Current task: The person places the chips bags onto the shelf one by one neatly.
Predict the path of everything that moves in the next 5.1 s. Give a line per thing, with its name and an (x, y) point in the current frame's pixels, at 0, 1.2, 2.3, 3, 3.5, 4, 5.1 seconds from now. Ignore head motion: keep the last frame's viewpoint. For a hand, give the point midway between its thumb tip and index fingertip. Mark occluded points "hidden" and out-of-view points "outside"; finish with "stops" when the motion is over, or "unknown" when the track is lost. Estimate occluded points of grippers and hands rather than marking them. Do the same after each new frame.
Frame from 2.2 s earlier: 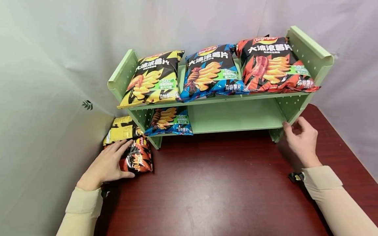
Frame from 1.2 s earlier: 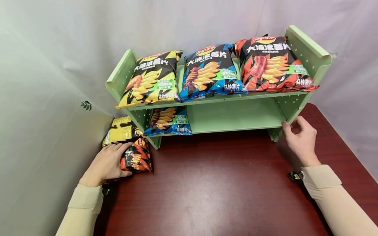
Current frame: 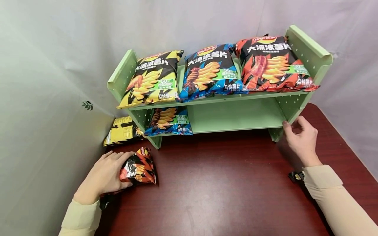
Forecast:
red and black chips bag: (130, 170) (186, 170) (206, 167) (205, 169) (204, 169) (206, 170) (210, 172)
left hand: (128, 170) (187, 170) (208, 167) (192, 171) (184, 169) (193, 180) (198, 184)

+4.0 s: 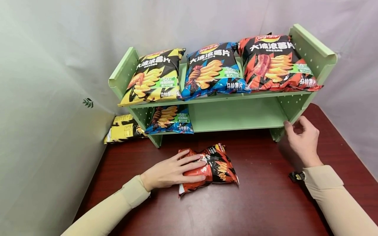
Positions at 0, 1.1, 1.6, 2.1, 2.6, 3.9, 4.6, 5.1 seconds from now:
left hand: (193, 179) (199, 183) (198, 183) (197, 180) (194, 173) (195, 171) (185, 170) (195, 178)

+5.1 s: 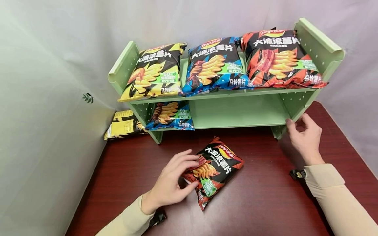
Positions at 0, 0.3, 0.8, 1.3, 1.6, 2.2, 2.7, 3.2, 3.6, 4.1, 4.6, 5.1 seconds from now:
red and black chips bag: (210, 170) (211, 169) (211, 168) (210, 170) (209, 170) (211, 171) (214, 169) (217, 171) (223, 171) (228, 161) (224, 140) (216, 117)
left hand: (195, 175) (204, 189) (203, 189) (204, 188) (204, 184) (210, 186) (214, 182) (218, 181) (222, 185) (227, 178) (225, 152) (225, 121)

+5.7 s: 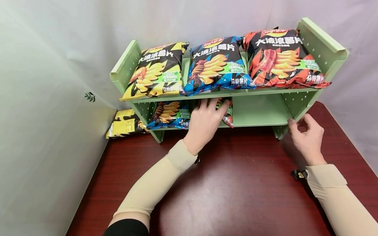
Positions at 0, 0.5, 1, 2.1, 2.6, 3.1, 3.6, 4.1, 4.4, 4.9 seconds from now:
left hand: (223, 102) (222, 105) (226, 111) (230, 112) (228, 117) (221, 122) (202, 130) (181, 139) (168, 142) (140, 141)

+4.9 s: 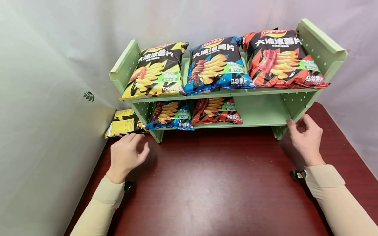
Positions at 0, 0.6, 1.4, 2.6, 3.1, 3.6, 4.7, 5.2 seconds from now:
yellow and black chips bag: (126, 124) (126, 124) (126, 123) (127, 123) (128, 125) (128, 132) (126, 139) (126, 142)
left hand: (140, 140) (134, 132) (138, 124) (133, 124) (132, 124) (132, 124) (124, 132) (127, 133)

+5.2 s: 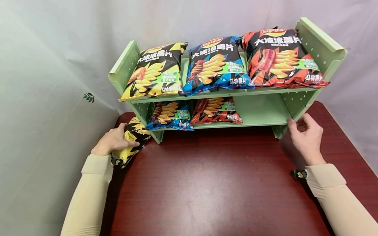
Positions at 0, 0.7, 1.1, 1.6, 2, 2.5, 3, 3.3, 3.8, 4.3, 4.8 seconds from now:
yellow and black chips bag: (126, 143) (125, 147) (122, 156) (125, 166) (136, 170) (149, 176) (177, 171) (198, 167) (210, 171) stops
left hand: (127, 134) (121, 139) (116, 148) (119, 161) (132, 163) (146, 170) (175, 166) (196, 164) (209, 168) (217, 165) (208, 187)

